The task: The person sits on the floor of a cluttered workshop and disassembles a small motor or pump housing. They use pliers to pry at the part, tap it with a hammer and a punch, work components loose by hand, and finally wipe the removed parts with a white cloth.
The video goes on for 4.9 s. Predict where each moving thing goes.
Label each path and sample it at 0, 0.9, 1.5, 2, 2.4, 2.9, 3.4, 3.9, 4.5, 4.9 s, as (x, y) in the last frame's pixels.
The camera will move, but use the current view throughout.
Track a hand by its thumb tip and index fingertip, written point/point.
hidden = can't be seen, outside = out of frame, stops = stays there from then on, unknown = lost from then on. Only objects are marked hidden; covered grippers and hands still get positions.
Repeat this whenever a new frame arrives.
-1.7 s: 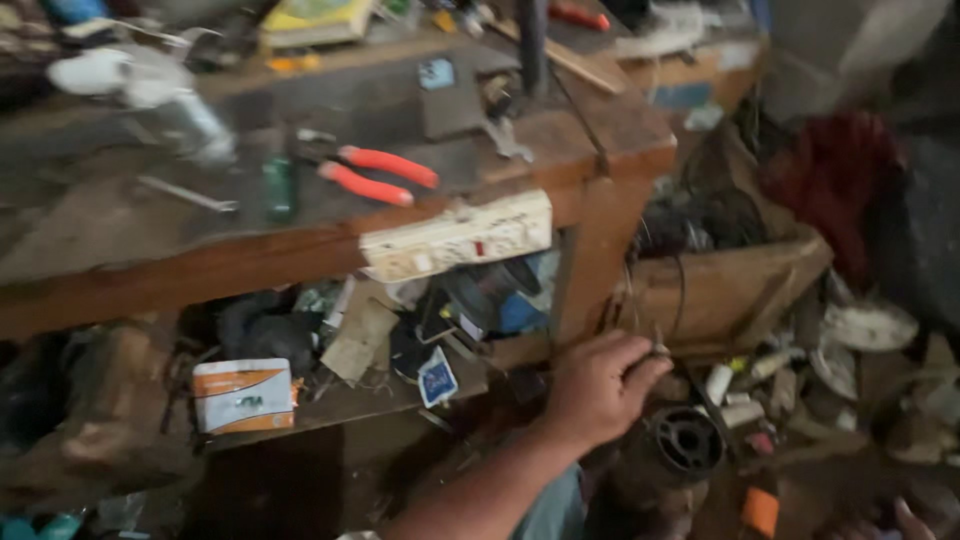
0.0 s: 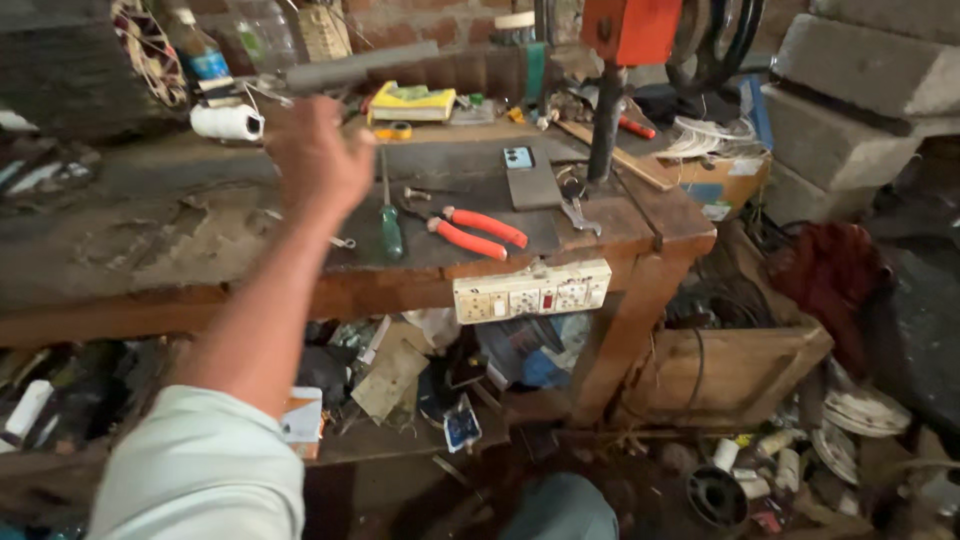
steel cup of small parts: hidden (295, 168) (700, 529) outside outside outside outside outside outside outside
white wrap with black and brass parts: hidden (244, 118) (688, 522) outside outside outside outside outside outside outside
blue-handled hammer: hidden (657, 213) (702, 250) stops
left hand: (361, 137)/(335, 116) (287, 186)/(242, 131) outside/(666, 425) outside outside outside outside outside outside outside
right hand: (825, 498)/(812, 500) (664, 234)/(687, 222) outside/(682, 467) outside outside outside outside outside outside outside

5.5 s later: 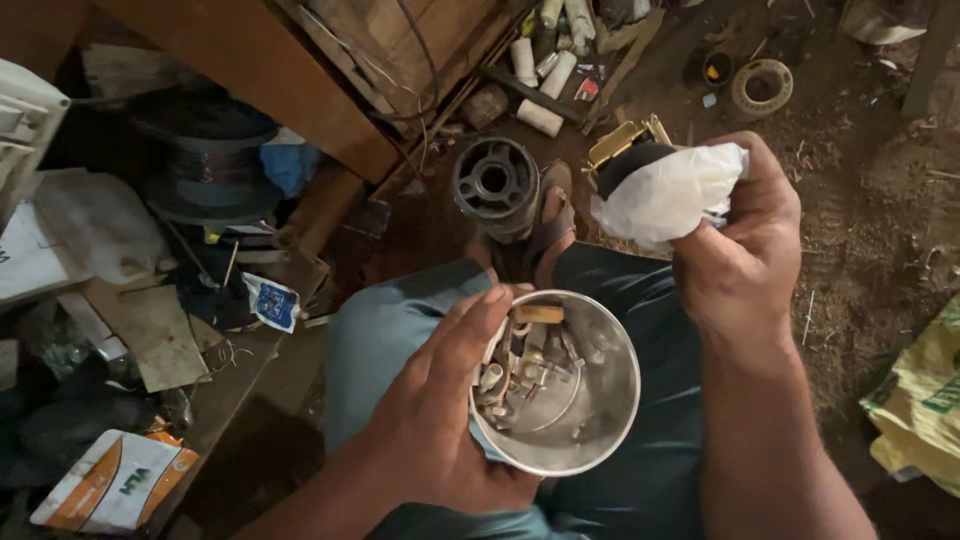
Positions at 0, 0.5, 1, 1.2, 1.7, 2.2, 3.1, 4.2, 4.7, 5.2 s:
steel cup of small parts: (554, 382) (543, 372) (537, 355) (540, 345) (537, 335) (539, 329) (391, 377) hidden hidden hidden
white wrap with black and brass parts: (665, 186) (663, 183) (673, 189) (688, 231) (650, 259) (575, 330) (365, 413) hidden hidden hidden
left hand: (541, 454)/(498, 295) (549, 443)/(486, 304) (545, 420)/(477, 286) (546, 406)/(478, 276) (546, 408)/(461, 258) (562, 402)/(465, 247) (448, 490)/(252, 322) unknown
right hand: (671, 203)/(691, 178) (672, 200)/(689, 178) (687, 209)/(709, 166) (695, 256)/(730, 196) (662, 275)/(698, 207) (586, 329)/(620, 249) (650, 292)/(733, 170) (493, 355)/(490, 301) (537, 412)/(552, 345) (533, 212)/(570, 104)

